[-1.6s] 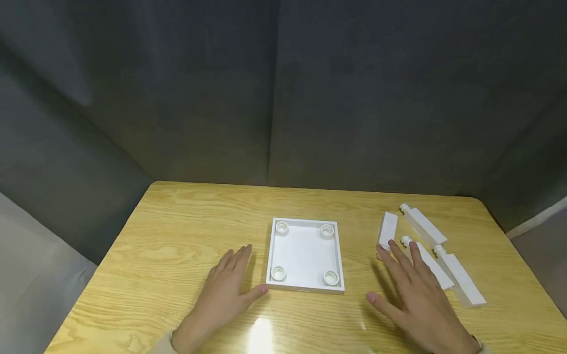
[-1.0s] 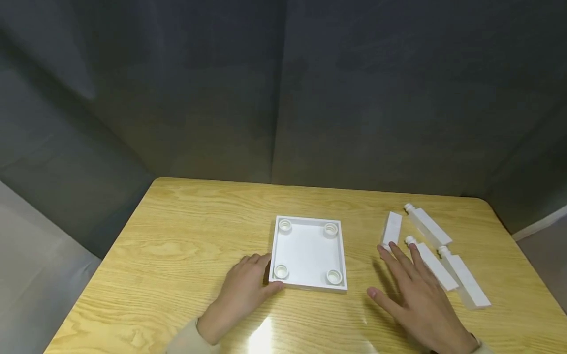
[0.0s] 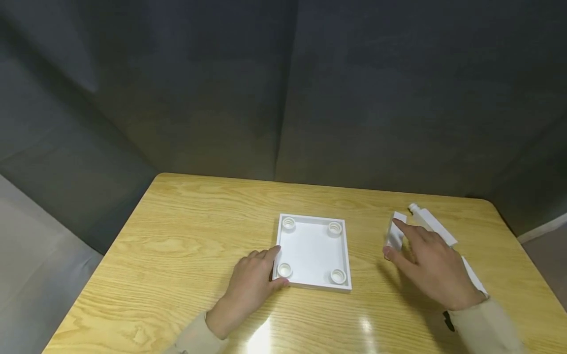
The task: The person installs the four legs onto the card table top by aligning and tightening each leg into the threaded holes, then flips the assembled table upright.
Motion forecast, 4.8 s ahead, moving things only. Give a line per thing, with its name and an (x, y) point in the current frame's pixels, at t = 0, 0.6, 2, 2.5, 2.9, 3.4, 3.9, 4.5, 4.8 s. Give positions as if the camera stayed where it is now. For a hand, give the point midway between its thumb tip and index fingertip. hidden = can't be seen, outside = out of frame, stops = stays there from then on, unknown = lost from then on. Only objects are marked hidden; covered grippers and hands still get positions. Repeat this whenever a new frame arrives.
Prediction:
white square table leg: (395, 233) (395, 233) (395, 233) (395, 233) (395, 231) (394, 227) (392, 224) (386, 222) (381, 221)
right hand: (393, 232) (399, 219) (398, 215) (396, 218) (399, 214) (399, 208) (397, 204) (391, 202) (386, 201)

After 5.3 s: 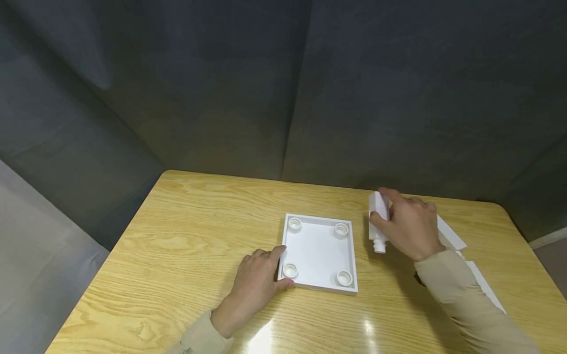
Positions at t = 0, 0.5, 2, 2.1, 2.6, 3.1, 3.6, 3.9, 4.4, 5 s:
white square table leg: (378, 219) (361, 216) (337, 210) (337, 209) (334, 206) (330, 203) (328, 202) (325, 202) (321, 200) (314, 199)
right hand: (383, 201) (365, 196) (341, 190) (341, 190) (338, 187) (336, 184) (334, 184) (333, 185) (330, 186) (324, 187)

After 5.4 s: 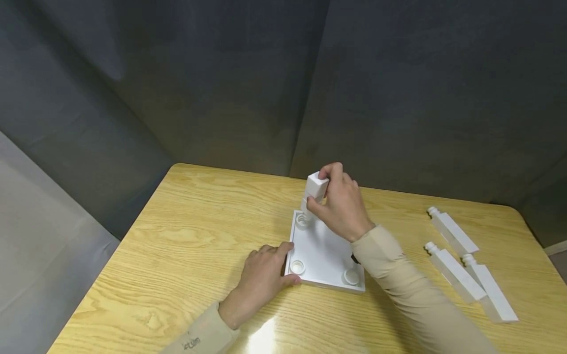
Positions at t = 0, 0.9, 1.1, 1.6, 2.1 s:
right hand: (324, 186) (318, 193) stops

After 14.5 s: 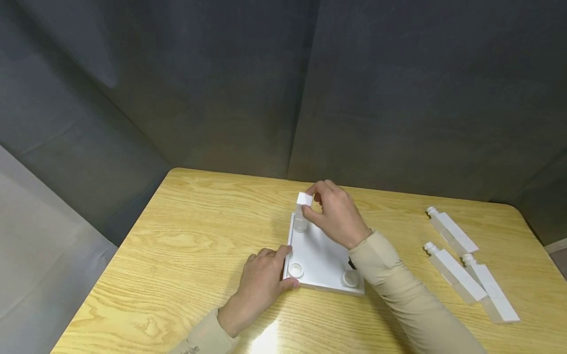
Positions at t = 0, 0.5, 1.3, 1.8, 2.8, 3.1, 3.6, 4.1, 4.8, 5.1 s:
right hand: (314, 200) (308, 199) (308, 201) (308, 201) (361, 210) (377, 216) (411, 219) (430, 218) (453, 222) (457, 225)

